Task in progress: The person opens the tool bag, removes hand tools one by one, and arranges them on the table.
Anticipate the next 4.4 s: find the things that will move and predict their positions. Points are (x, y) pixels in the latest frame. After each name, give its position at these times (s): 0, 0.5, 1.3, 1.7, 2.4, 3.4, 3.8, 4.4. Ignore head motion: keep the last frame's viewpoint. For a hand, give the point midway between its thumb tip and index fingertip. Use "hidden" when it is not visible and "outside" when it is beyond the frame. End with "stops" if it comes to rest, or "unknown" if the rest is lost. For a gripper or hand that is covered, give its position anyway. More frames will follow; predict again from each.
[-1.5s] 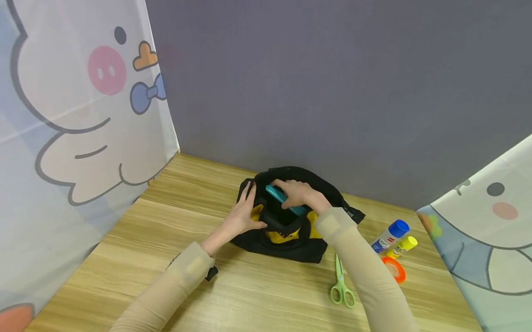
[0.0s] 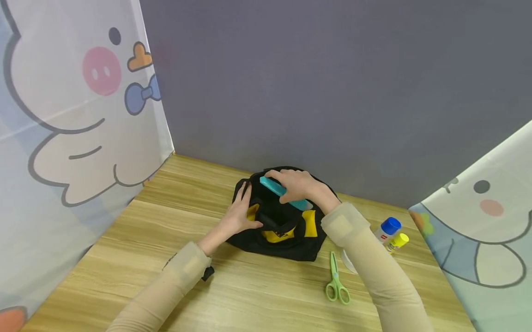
teal utility knife: (286, 194) (300, 203) (321, 217) (334, 228) (356, 251) (372, 276) (382, 289) (388, 304)
right hand: (270, 189) (285, 196) (307, 211) (321, 219) (344, 240) (361, 266) (374, 276) (383, 292)

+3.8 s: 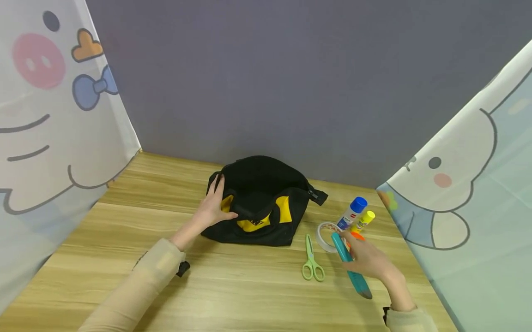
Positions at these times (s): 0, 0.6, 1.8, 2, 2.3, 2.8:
teal utility knife: (351, 266) (357, 278) (358, 284) (358, 285) (358, 285) hidden
right hand: (343, 255) (352, 268) (355, 272) stops

